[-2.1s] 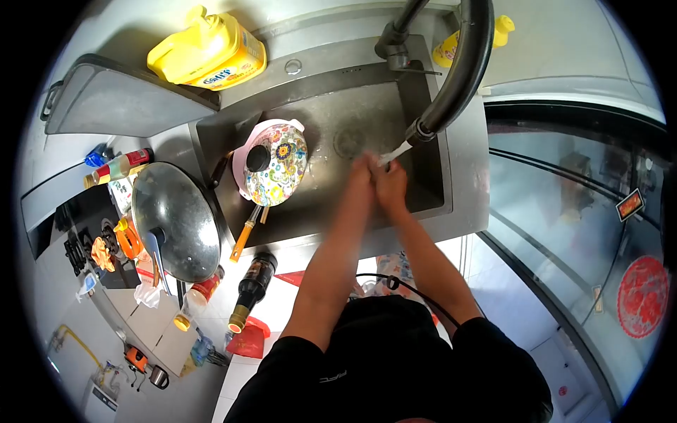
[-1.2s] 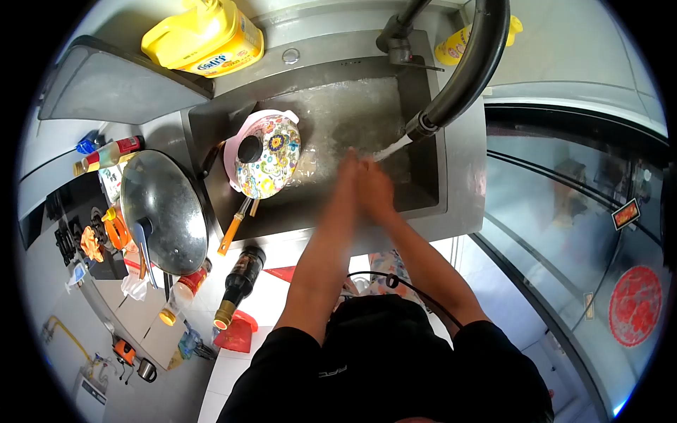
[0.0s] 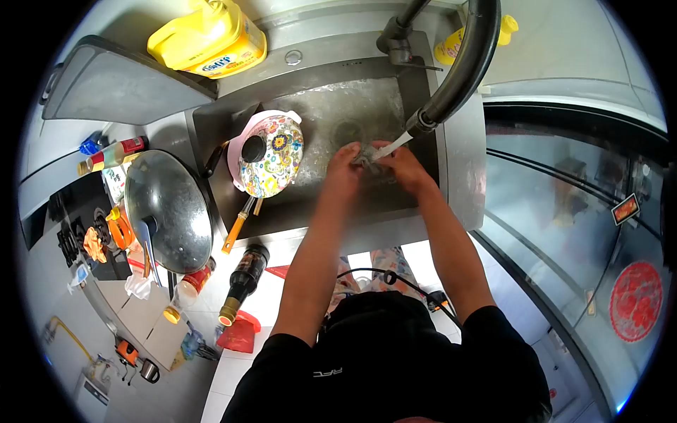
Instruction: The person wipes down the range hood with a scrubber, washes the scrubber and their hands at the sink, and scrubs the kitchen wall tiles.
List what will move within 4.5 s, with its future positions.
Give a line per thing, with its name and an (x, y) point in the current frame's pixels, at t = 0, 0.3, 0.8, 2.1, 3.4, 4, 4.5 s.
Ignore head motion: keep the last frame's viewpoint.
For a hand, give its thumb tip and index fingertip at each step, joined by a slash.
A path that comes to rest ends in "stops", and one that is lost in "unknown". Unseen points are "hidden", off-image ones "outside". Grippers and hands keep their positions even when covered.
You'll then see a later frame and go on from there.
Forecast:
left hand: (354, 145)/(357, 144) (339, 150)/(346, 153) (363, 138)/(377, 141) (359, 154)/(370, 153) (352, 141)/(365, 139) (358, 141)/(372, 147) (360, 141)/(375, 147)
right hand: (378, 161)/(373, 152) (373, 151)/(374, 147) (360, 152)/(366, 162) (395, 133)/(383, 138) (356, 133)/(351, 131) (366, 146)/(374, 153) (371, 156)/(375, 169)

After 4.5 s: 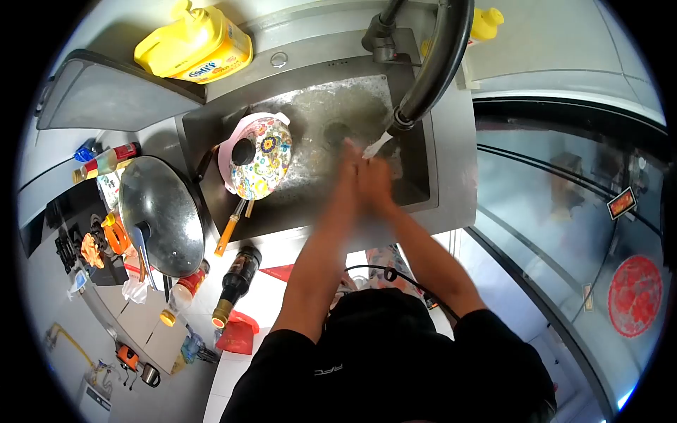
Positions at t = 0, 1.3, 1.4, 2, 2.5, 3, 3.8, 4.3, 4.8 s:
gray scrubbing cloth: hidden (362, 148) (361, 149) (357, 156) (371, 157) (415, 72) (392, 150) (388, 170) (381, 167)
left hand: (348, 140)/(364, 147) (356, 145)/(365, 151) (352, 146)/(358, 149) (316, 153)/(360, 161) (317, 124)/(332, 132) (309, 143)/(324, 149) (276, 193)/(316, 183) (283, 224)/(323, 208) (345, 208)/(337, 191)
right hand: (360, 155)/(364, 168) (366, 133)/(365, 148) (354, 149)/(353, 163) (373, 144)/(357, 146) (374, 137)/(373, 136) (414, 66)/(405, 77) (389, 127)/(381, 138) (388, 147)/(380, 155) (376, 164)/(368, 159)

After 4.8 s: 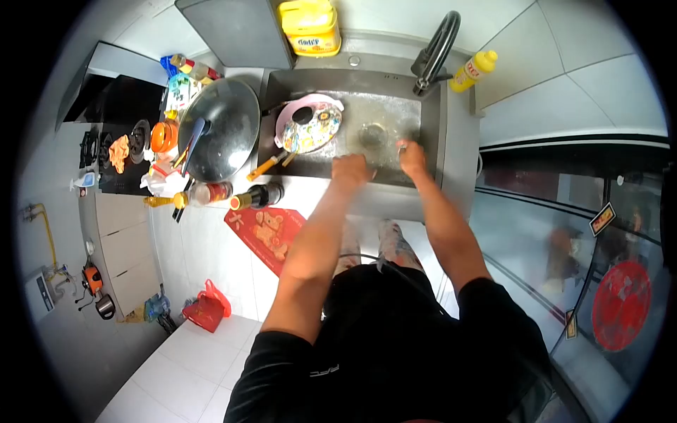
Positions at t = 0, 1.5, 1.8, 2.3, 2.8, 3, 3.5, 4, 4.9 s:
gray scrubbing cloth: (403, 150) (398, 136) (393, 144) (384, 159) (395, 123) (327, 76) (121, 186) (98, 181) (63, 112)
left hand: (371, 160)/(368, 153) (304, 335)/(310, 336) (317, 345)/(321, 343) (251, 347)/(255, 343) (245, 334)/(249, 331) (233, 330)/(238, 327) (186, 312)/(190, 310) (154, 293)/(158, 292) (129, 252)/(131, 251)
right hand: (400, 146)/(395, 143) (394, 127)/(394, 137) (395, 129)/(399, 134) (379, 142)/(378, 142) (392, 107)/(396, 110) (327, 65)/(334, 57) (109, 175)/(115, 167) (93, 181)/(96, 169) (63, 114)/(62, 108)

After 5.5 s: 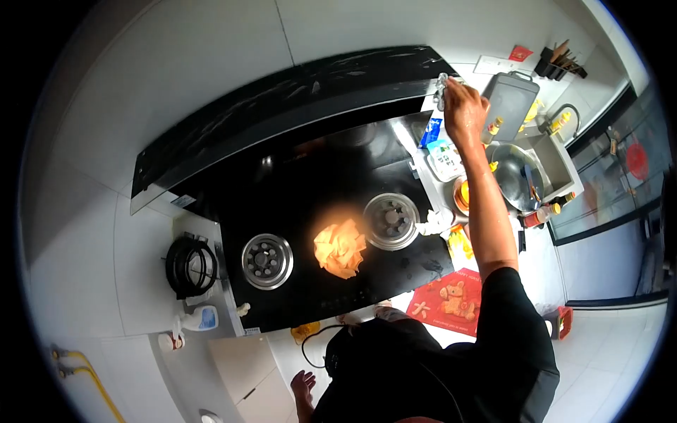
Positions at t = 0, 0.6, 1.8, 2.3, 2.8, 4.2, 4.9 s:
gray scrubbing cloth: (441, 91) (393, 83) outside hidden hidden outside outside
left hand: (301, 372)/(304, 370) (309, 375)/(311, 373) (295, 350)/(296, 348) (303, 349)/(304, 346) (305, 340)/(306, 337) (303, 362)/(306, 359) (301, 352)/(302, 352)
right hand: (440, 94)/(439, 83) (401, 85)/(400, 79) outside outside outside outside outside

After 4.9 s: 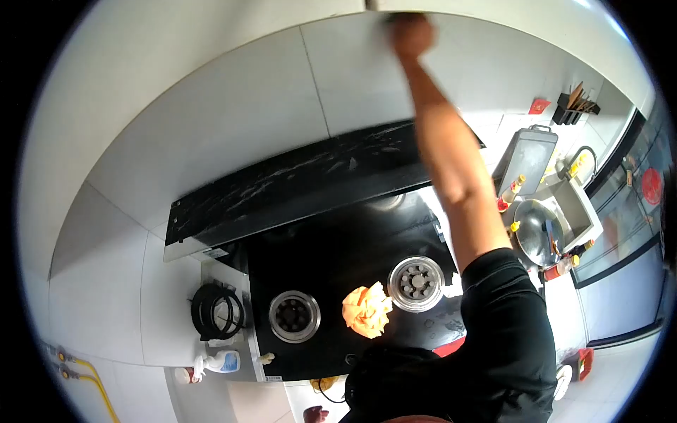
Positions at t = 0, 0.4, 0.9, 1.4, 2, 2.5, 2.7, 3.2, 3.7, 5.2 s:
gray scrubbing cloth: (394, 21) (449, 23) (418, 22) (385, 33) (348, 65) (384, 82) (363, 100) (369, 85) (339, 101) (377, 85)
left hand: (320, 402)/(321, 401) (320, 398)/(321, 398) (321, 392)/(322, 389) (326, 392)/(324, 387) (321, 391)/(319, 386) (314, 405)/(314, 395) (320, 407)/(316, 397) (342, 395)/(346, 396) (325, 368)/(322, 371) (338, 364)/(317, 366)
right hand: (396, 14)/(396, 22) (446, 11)/(447, 17) (393, 11)/(393, 11) (383, 17)/(382, 15) (361, 66)/(352, 61) (392, 88)/(383, 80) (367, 106)/(359, 100) (377, 84)/(372, 78) (345, 102)/(347, 97) (383, 83)/(382, 77)

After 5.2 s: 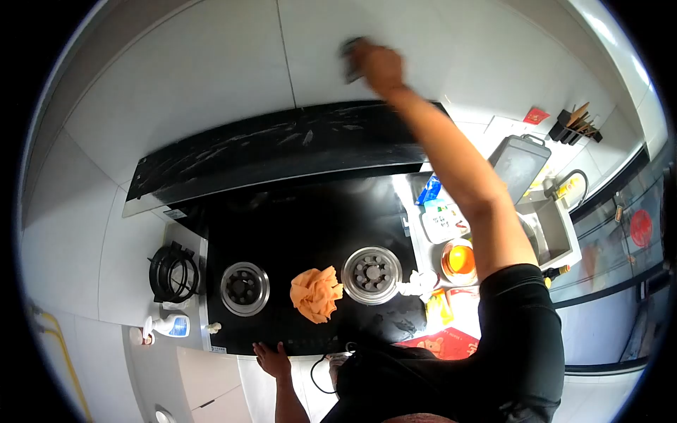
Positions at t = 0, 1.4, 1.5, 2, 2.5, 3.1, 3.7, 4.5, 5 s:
gray scrubbing cloth: (352, 58) (342, 53) (331, 77) (352, 37) (296, 18) (457, 25) (452, 60) (439, 31) (462, 132)
right hand: (359, 57)/(360, 51) (337, 59)/(347, 54) (335, 73)/(343, 68) (353, 37)/(358, 38) (303, 11)/(305, 9) (465, 20)/(470, 26) (457, 59)/(462, 57) (453, 41)/(447, 36) (466, 126)/(472, 128)

